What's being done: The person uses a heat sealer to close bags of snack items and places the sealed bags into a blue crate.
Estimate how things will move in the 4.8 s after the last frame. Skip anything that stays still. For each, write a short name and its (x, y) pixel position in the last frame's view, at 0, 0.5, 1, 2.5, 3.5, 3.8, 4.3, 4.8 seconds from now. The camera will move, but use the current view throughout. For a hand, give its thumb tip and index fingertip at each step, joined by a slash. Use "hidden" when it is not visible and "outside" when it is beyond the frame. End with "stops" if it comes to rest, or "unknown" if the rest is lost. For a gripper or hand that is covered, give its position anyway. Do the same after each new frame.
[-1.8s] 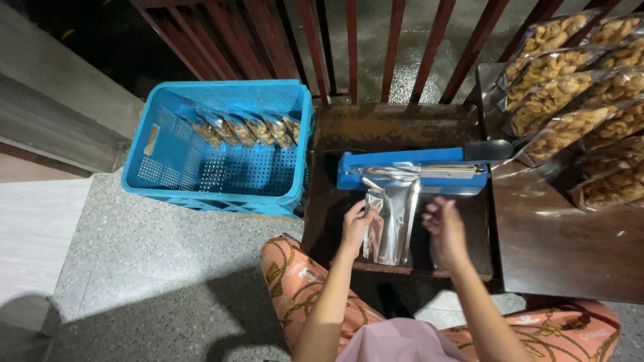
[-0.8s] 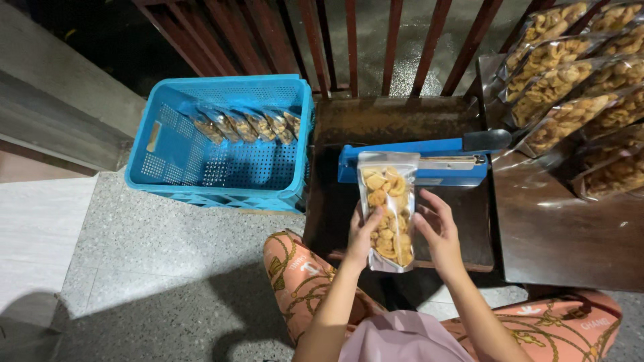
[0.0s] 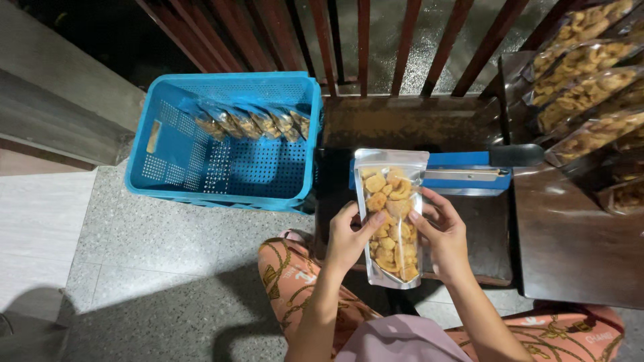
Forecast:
clear and foil snack bag: (391, 217) (379, 211) (289, 144) (209, 138) stops
clear and foil snack bag: (626, 197) (626, 197) (626, 197) (626, 197) (626, 197) (599, 194) (488, 225) (424, 228)
left hand: (383, 214)/(378, 208) (371, 210)/(363, 205) (285, 151)/(275, 140) (236, 133)/(226, 127) outside (629, 168)/(628, 162) (511, 227)/(496, 197) (431, 227)/(421, 214)
right hand: (414, 216)/(422, 192) (403, 211)/(410, 186) (314, 156)/(325, 141) (261, 116)/(258, 109) outside outside (585, 189)/(592, 186) (537, 162)/(555, 144)

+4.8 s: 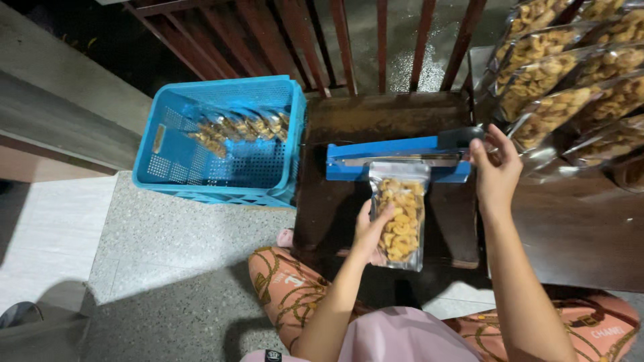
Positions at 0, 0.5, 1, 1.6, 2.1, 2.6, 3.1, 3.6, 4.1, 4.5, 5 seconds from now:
clear and foil snack bag: (399, 215) (385, 205) stops
left hand: (392, 207)/(388, 198) (379, 191)/(376, 187) (378, 190)/(373, 187) stops
right hand: (477, 145)/(493, 130) (479, 138)/(489, 130) (475, 145)/(481, 135) (477, 148)/(482, 141) (474, 151)/(476, 144) stops

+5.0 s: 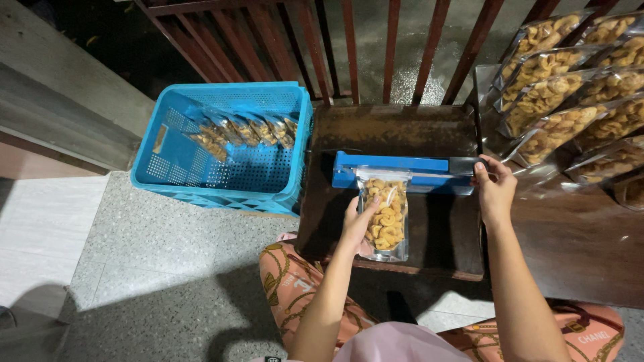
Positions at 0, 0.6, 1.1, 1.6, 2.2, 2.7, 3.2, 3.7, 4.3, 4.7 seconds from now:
clear and foil snack bag: (383, 214) (383, 214) (382, 212) (381, 213) (381, 212) (382, 213) (382, 212) (382, 213) (398, 219) (400, 211)
blue heat sealer arm with black handle: (411, 164) (412, 153) (412, 163) (412, 163) (411, 163) (411, 163) (411, 163) (411, 163) (418, 153) (418, 153)
left hand: (378, 199)/(373, 196) (377, 198)/(373, 196) (377, 198)/(372, 195) (375, 199)/(364, 195) (377, 197)/(370, 195) (376, 198)/(372, 196) (376, 198)/(370, 196) (377, 199)/(371, 196) (396, 212)/(388, 202) (409, 230)/(394, 211)
right hand: (479, 164)/(480, 158) (480, 144)/(494, 133) (478, 163)/(484, 157) (478, 165)/(483, 158) (478, 165)/(482, 158) (478, 164)/(482, 158) (477, 164)/(482, 157) (478, 163)/(485, 157) (427, 213)/(394, 212) (413, 234)/(412, 208)

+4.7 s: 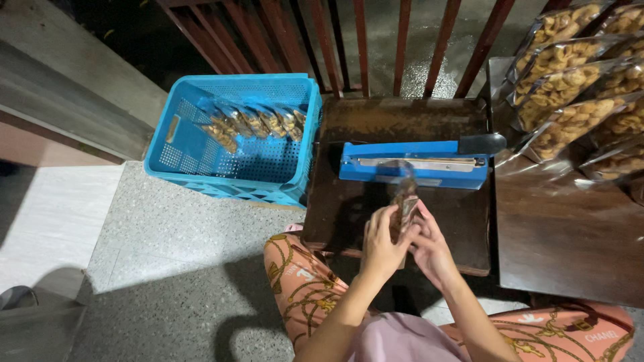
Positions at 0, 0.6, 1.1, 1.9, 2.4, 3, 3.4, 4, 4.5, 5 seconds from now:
clear and foil snack bag: (402, 206) (392, 209) (389, 209) (384, 206) stops
blue heat sealer arm with black handle: (423, 148) (423, 148) (415, 147) (414, 153) stops
left hand: (411, 225)/(397, 206) (379, 201)/(377, 195) (376, 201)/(375, 195) (370, 197)/(369, 193) stops
right hand: (415, 229)/(414, 203) (408, 223)/(412, 201) (503, 132)/(499, 130) (486, 144)/(489, 141) (485, 148)/(485, 147) stops

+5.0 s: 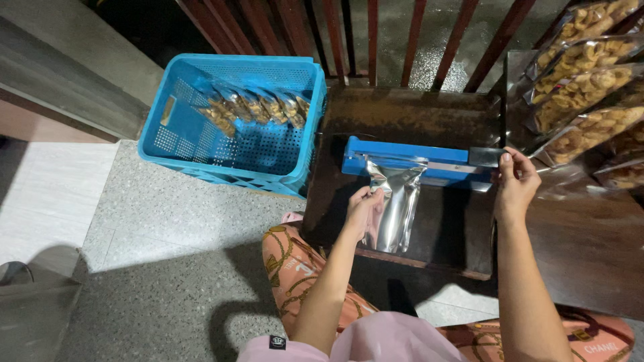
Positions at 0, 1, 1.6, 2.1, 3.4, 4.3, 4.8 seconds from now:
right hand: (506, 154)/(505, 151) (518, 137)/(517, 135) (507, 148)/(506, 145) (504, 149)/(503, 146) (505, 150)/(503, 146) (505, 151)/(503, 146) (471, 185)/(468, 177)

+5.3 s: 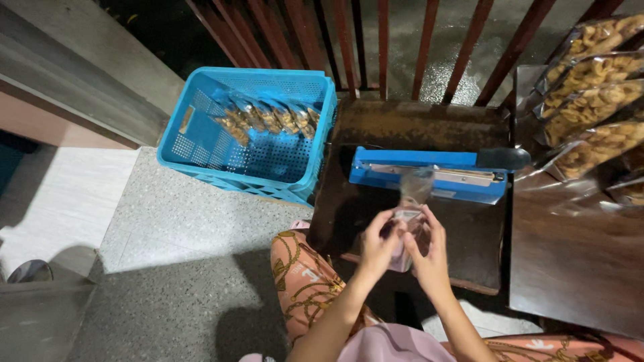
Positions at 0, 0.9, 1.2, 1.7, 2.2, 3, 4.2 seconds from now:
left hand: (404, 223)/(399, 211) (397, 223)/(380, 197) stops
right hand: (408, 236)/(426, 208) (469, 189)/(488, 181) (535, 159)/(543, 153) (520, 166)/(516, 168) (518, 169)/(514, 173) stops

